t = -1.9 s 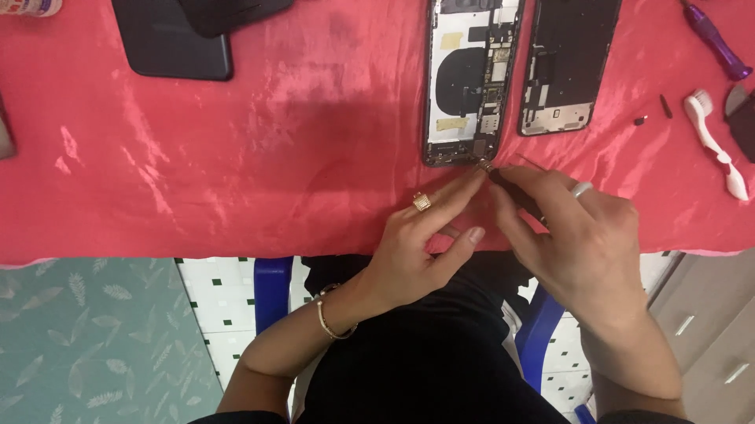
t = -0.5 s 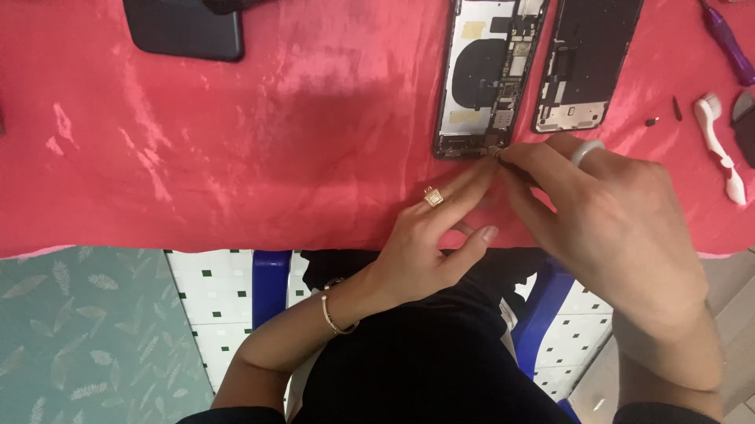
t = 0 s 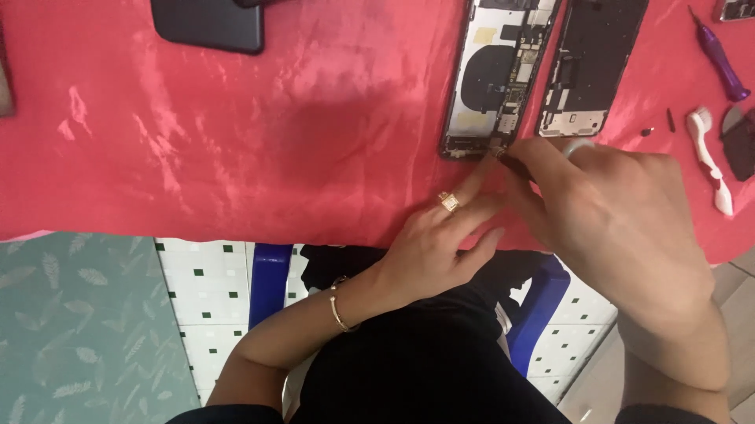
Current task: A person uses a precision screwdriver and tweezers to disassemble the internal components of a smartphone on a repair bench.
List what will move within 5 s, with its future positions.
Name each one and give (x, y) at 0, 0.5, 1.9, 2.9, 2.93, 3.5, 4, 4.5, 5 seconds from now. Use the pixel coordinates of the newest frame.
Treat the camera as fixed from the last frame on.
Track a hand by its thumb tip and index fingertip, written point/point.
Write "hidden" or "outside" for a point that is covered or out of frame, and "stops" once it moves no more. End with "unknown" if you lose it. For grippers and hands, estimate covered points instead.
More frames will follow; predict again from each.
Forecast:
right hand: (496, 159)/(541, 171) (497, 175)/(528, 160) (513, 167)/(531, 171) (514, 169)/(522, 166) (512, 168)/(525, 166) (511, 159)/(559, 188) (516, 160)/(547, 179) (505, 171)/(524, 162) (489, 190)/(504, 152)

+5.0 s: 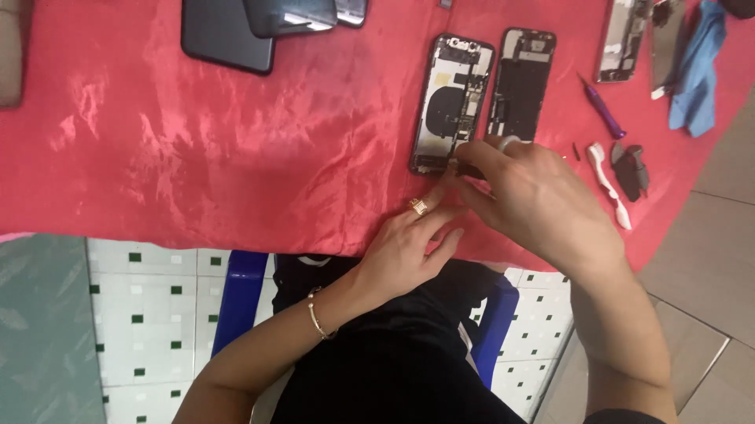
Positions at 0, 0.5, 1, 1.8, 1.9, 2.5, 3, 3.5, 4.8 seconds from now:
black precision screwdriver: (470, 171) (477, 169) (483, 166) (475, 170) (474, 170) (475, 172) (472, 172) (467, 173) (573, 190)
right hand: (455, 188)/(464, 160) (466, 177)/(469, 158) (467, 172)/(473, 159) (465, 172)/(476, 166) (465, 167)/(485, 174) (471, 166)/(508, 184) (457, 180)/(488, 170) (467, 172)/(482, 170) (560, 185)/(564, 175)

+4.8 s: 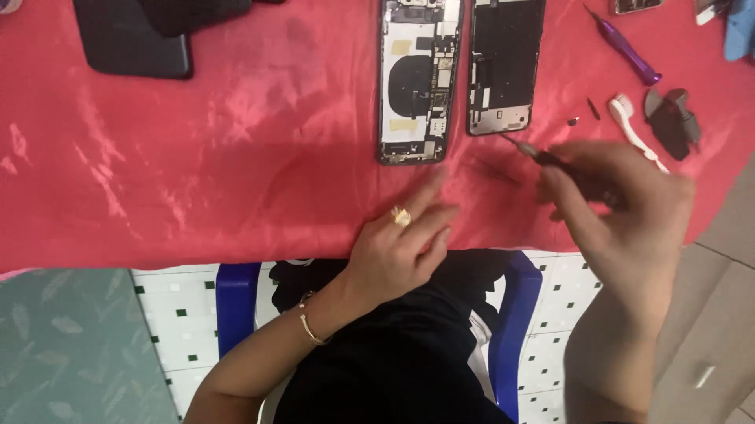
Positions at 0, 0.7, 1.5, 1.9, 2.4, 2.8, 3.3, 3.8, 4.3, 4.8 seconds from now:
black precision screwdriver: (566, 172) (549, 204) (463, 166) (449, 153) (430, 146) (428, 148) (530, 137) (627, 126) (633, 141) (659, 158)
left hand: (445, 223)/(456, 213) (455, 210)/(460, 203) (433, 213)/(445, 199) (435, 211)/(443, 195) (434, 217)/(445, 201) (437, 221)/(450, 206) (460, 236)/(461, 234) (469, 242)/(480, 232) (499, 225)/(505, 211) (599, 143)/(589, 126)
right hand: (549, 166)/(554, 153) (539, 214)/(549, 198) (451, 166)/(465, 157) (444, 155)/(449, 141) (434, 162)/(435, 145) (475, 153)/(439, 148) (461, 165)/(463, 180) (601, 153)/(614, 134) (608, 142)/(628, 129) (645, 148)/(660, 136)

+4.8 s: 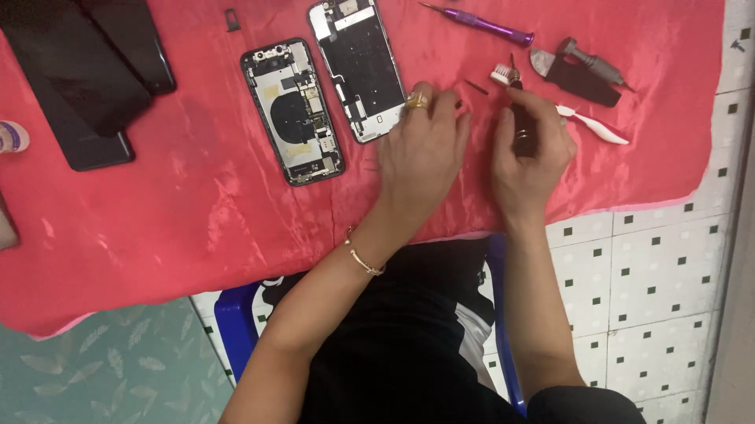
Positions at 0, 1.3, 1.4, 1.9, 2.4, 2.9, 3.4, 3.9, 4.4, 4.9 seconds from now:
black precision screwdriver: (521, 115) (433, 132) stops
small narrow metal bracket: (477, 86) hidden hidden (319, 194) (326, 188) (319, 176) (309, 177) (309, 176) (314, 174) (324, 173)
left hand: (468, 116)/(453, 104) (299, 208)/(286, 204) (299, 208)/(290, 205) (301, 204)/(295, 202) (298, 202)/(291, 195) (287, 196)/(283, 186) (269, 197)/(270, 189) (268, 196)/(269, 189) (272, 190)/(269, 181) (286, 175)/(285, 165)
right hand: (505, 109)/(507, 95) (422, 170)/(413, 151) (380, 197)/(369, 184) (299, 214)/(295, 205) (307, 200)/(306, 198) (307, 182)/(309, 179) (283, 182)/(298, 168) (284, 185)/(298, 166) (309, 175)/(300, 164) (324, 182)/(314, 175)

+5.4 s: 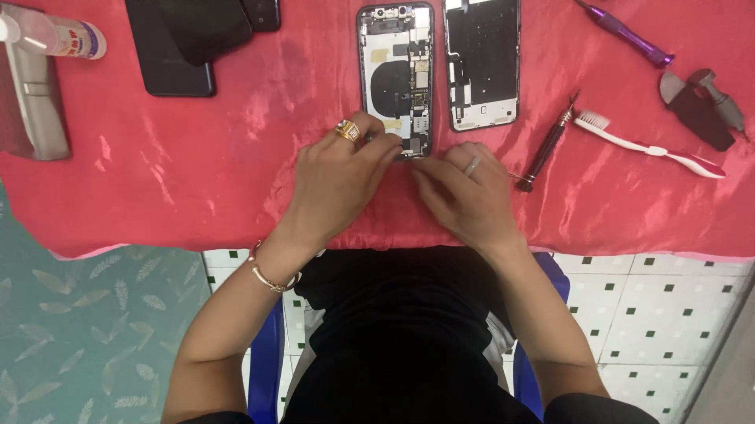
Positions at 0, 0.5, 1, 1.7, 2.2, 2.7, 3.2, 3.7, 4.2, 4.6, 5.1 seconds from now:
left hand: (396, 147)/(396, 146) (393, 147)/(393, 146) (384, 152)/(390, 144) (373, 149)/(378, 145) (372, 144)/(377, 141) (374, 141)/(371, 138) (363, 132)/(363, 140) (373, 137)/(365, 138) (384, 151)/(368, 140) (382, 157)/(370, 141) (373, 146)/(376, 133)
right hand: (418, 168)/(416, 163) (418, 171)/(416, 167) (415, 165)/(413, 159) (408, 153)/(401, 150) (403, 148)/(398, 143) (395, 142)/(392, 140) (396, 142)/(393, 145) (394, 149)/(392, 142) (387, 154)/(390, 142) (388, 153)/(388, 146) (387, 154)/(387, 149)

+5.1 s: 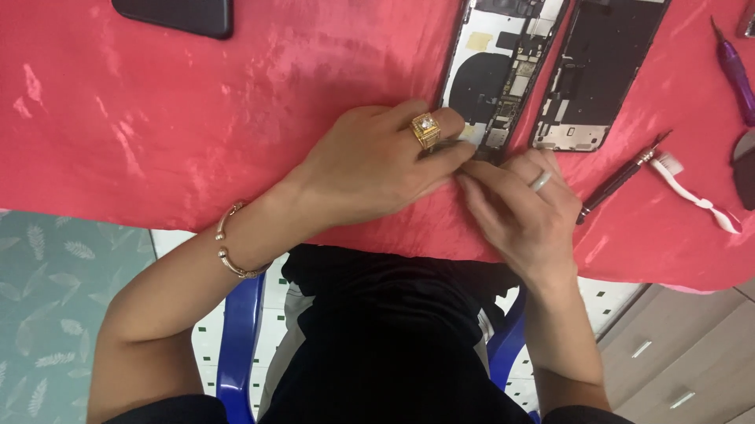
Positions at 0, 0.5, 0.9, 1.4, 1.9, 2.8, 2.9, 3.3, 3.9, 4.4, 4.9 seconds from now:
metal tweezers: hidden hidden hidden hidden (583, 205) (588, 192) (560, 171) (515, 123) (498, 116) (493, 118) (489, 118)
left hand: (456, 160)/(463, 144) (460, 169)/(455, 152) (460, 176)/(459, 145) (459, 171)/(467, 139) (472, 174)/(477, 147) (477, 173)/(495, 160) (500, 197)/(531, 155) (507, 155)/(507, 143) (499, 141)/(488, 136) (499, 139)/(482, 135) (497, 137)/(479, 137)
right hand: (465, 169)/(468, 165) (469, 167)/(473, 160) (480, 165)/(476, 158) (479, 168)/(484, 154) (709, 208)/(714, 193) (577, 205)/(583, 190) (554, 192)/(554, 179) (532, 122)/(528, 106) (555, 158)/(542, 146) (539, 172)/(528, 157) (494, 176)/(502, 167)

